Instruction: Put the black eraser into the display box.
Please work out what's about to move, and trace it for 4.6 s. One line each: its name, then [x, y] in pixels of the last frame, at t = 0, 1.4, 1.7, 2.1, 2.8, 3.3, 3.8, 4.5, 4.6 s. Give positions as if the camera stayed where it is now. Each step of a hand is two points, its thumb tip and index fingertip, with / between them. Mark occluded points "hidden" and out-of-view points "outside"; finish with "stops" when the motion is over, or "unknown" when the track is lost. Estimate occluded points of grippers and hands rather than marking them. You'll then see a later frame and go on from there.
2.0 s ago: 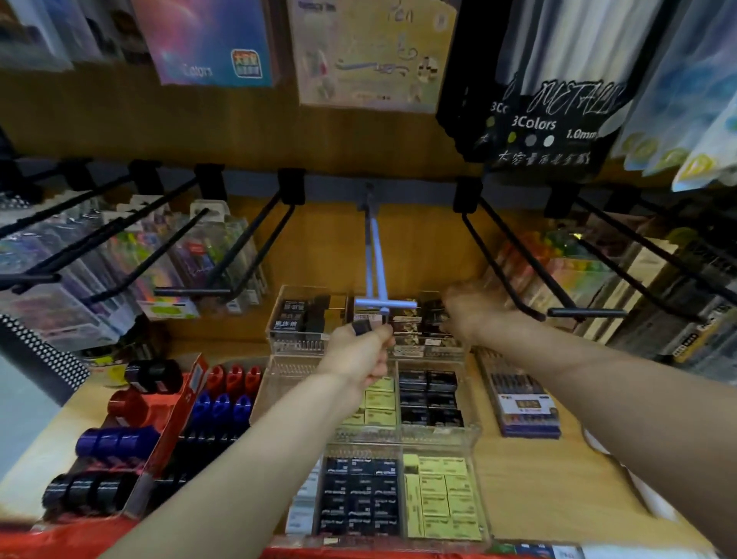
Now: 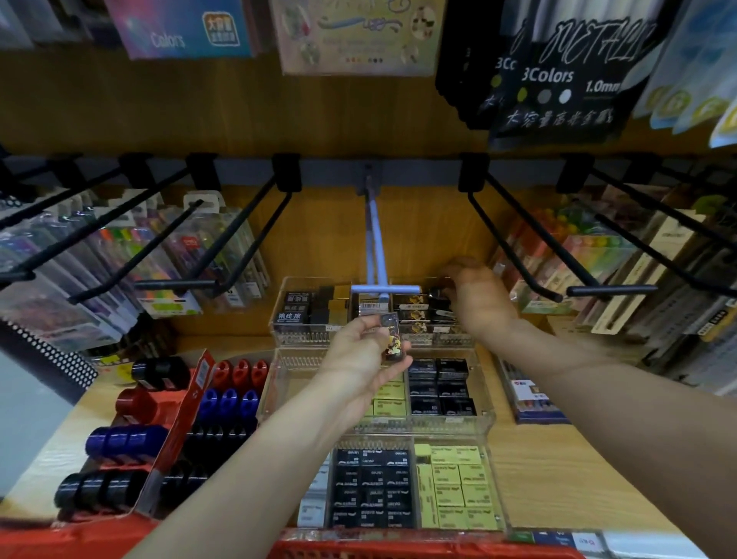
black eraser with gold pattern: [391, 337] [420, 327] [444, 311] hidden hidden hidden hidden hidden hidden
left hand: [388, 334]/[391, 318] [400, 348]/[389, 328] [391, 375]/[383, 314] [386, 381]/[381, 316] outside outside outside outside outside
right hand: [449, 283]/[444, 278] [430, 341]/[428, 317] [439, 316]/[438, 301] [420, 306]/[422, 298] outside outside outside outside outside

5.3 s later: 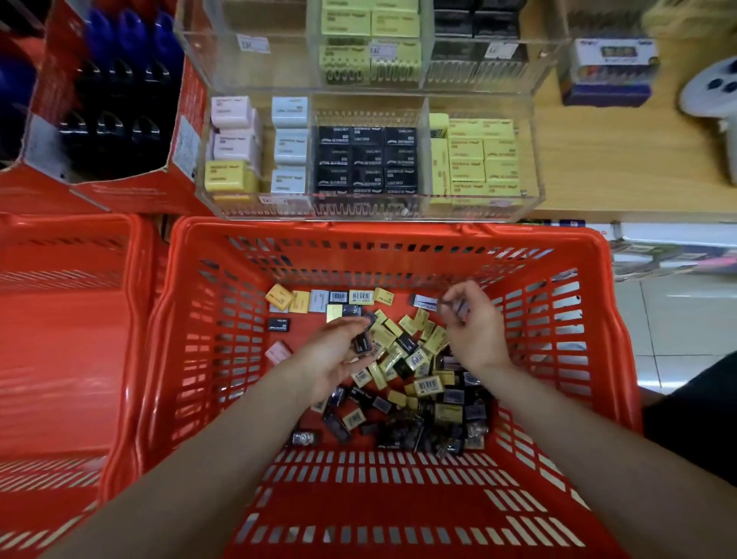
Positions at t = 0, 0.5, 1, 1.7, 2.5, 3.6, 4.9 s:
black and white Premium erasers (stack): [458, 307] [407, 335] [376, 335] [358, 331] hidden outside outside
black and white eraser: hidden [372, 336] [358, 327] [338, 315] hidden [210, 7] hidden
left hand: [366, 325]/[374, 323] [373, 322]/[378, 335] [366, 328]/[359, 324] [344, 326]/[344, 319] unknown
right hand: [446, 308]/[444, 304] [400, 332]/[411, 297] [409, 317]/[414, 307] [437, 315]/[439, 300] unknown

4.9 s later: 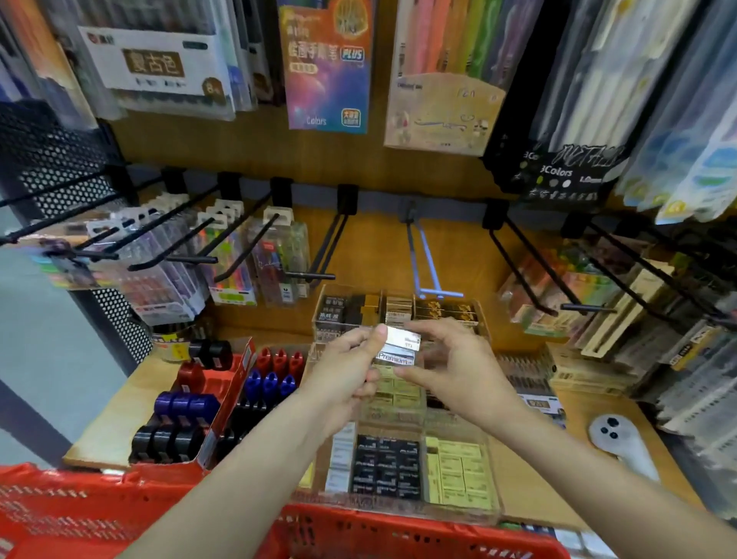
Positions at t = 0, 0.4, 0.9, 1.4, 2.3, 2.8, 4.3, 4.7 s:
black and white Premium erasers (stack): [398, 346] [409, 313] [397, 320] [398, 319] [398, 318] [398, 318] hidden hidden
black and white eraser: hidden hidden [346, 346] [358, 331] [367, 341] [403, 362] [437, 362] [413, 331]
left hand: [388, 328]/[394, 340] [362, 311]/[369, 320] [367, 342]/[372, 339] [375, 331]/[381, 320] [375, 342]/[386, 316] [404, 350]/[417, 341] [440, 369]/[431, 364] [416, 332]/[417, 335]
right hand: [395, 371]/[400, 322] [409, 324]/[419, 307] [397, 328]/[405, 315] [387, 321]/[385, 311] [394, 358]/[399, 319] [411, 374]/[419, 362] [447, 360]/[450, 321] [418, 346]/[412, 325]

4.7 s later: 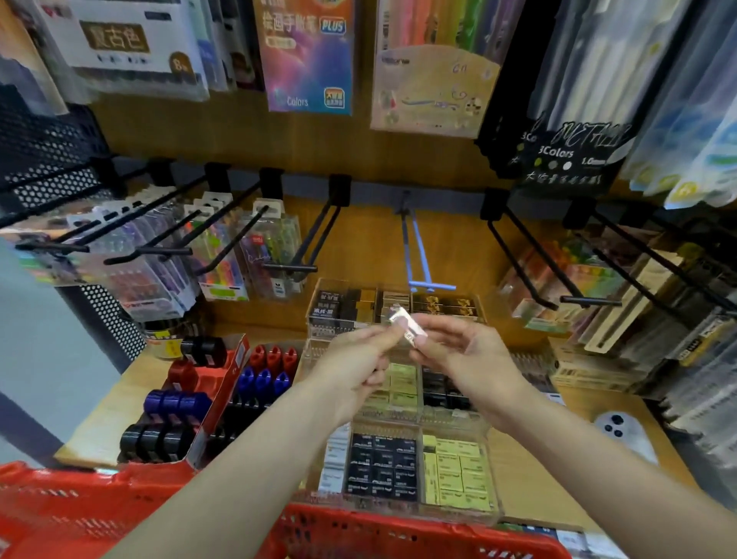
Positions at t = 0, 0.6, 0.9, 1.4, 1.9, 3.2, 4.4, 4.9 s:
small black eraser: hidden hidden hidden [366, 354] [406, 463] [401, 448] [363, 435] [363, 435]
black and white eraser: [408, 326] [401, 293] [396, 297] hidden hidden hidden hidden hidden
left hand: [410, 327]/[411, 331] [372, 350]/[381, 309] [372, 356]/[381, 309] [382, 362]/[393, 329] [423, 474]/[427, 420] [346, 523]/[356, 456] outside outside
right hand: [413, 342]/[407, 321] [408, 293]/[414, 291] [407, 295]/[407, 287] [408, 352]/[399, 345] [412, 524]/[417, 463] [393, 452]/[393, 432] outside/[414, 545] outside

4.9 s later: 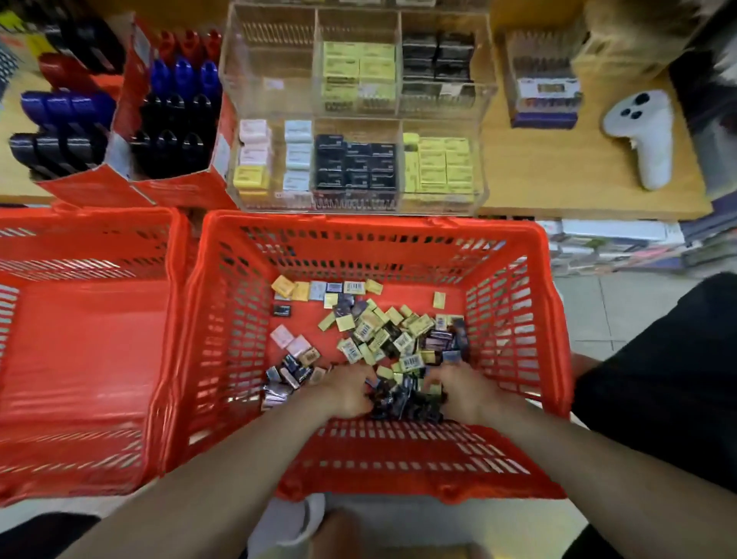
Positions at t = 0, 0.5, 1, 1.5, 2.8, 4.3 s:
black eraser with gold pattern: hidden hidden hidden [400, 373] [384, 342] [429, 241]
bunch of long black erasers: hidden [387, 340] [312, 354] [335, 355] [284, 321] [297, 200]
left hand: [373, 399]/[377, 381] [392, 341]/[393, 345] [323, 359]/[325, 357] [349, 353]/[332, 354] [317, 313]/[304, 311] [353, 173]/[357, 168]
right hand: [450, 399]/[426, 384] [388, 356]/[390, 348] [397, 402]/[397, 370] [409, 374]/[413, 367] [388, 340]/[391, 336] [428, 261]/[437, 240]

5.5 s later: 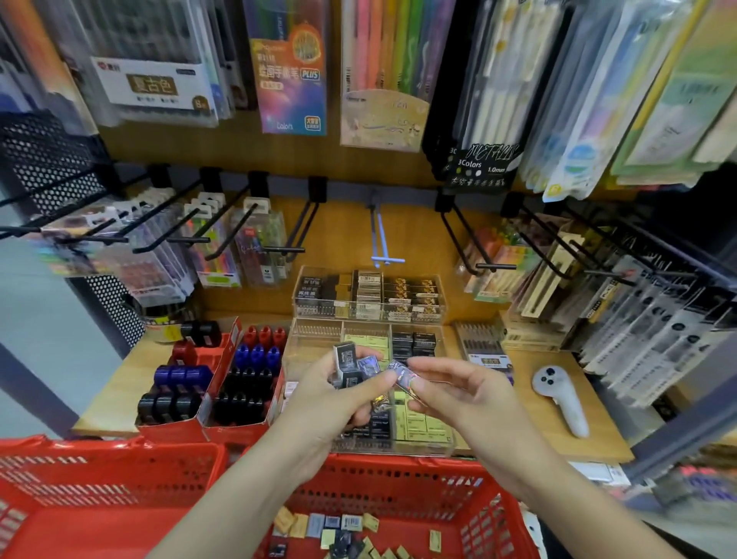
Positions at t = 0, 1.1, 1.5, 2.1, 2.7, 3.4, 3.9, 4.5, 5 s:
black eraser with gold pattern: [403, 376] [433, 288] hidden hidden hidden hidden hidden hidden hidden
black eraser with gold pattern: [370, 369] [352, 356] [364, 355] [404, 358] [395, 356] [425, 287] hidden hidden hidden
bunch of long black erasers: [347, 365] [327, 359] [330, 356] [356, 370] [354, 348] [334, 365] [336, 365] [356, 382] [366, 400]
left hand: [398, 373]/[382, 354] [351, 345]/[355, 344] [360, 340]/[362, 337] [386, 348]/[392, 371] [393, 347]/[390, 347] [365, 331]/[367, 352] [368, 333]/[370, 354] [365, 335]/[384, 323] [375, 336]/[408, 350]
right hand: [412, 385]/[408, 360] [439, 297]/[436, 290] [416, 288]/[414, 285] [402, 375]/[395, 347] [399, 355]/[395, 346] [424, 289]/[427, 277] [440, 313]/[406, 298] [380, 366]/[378, 356] [382, 376]/[382, 369]

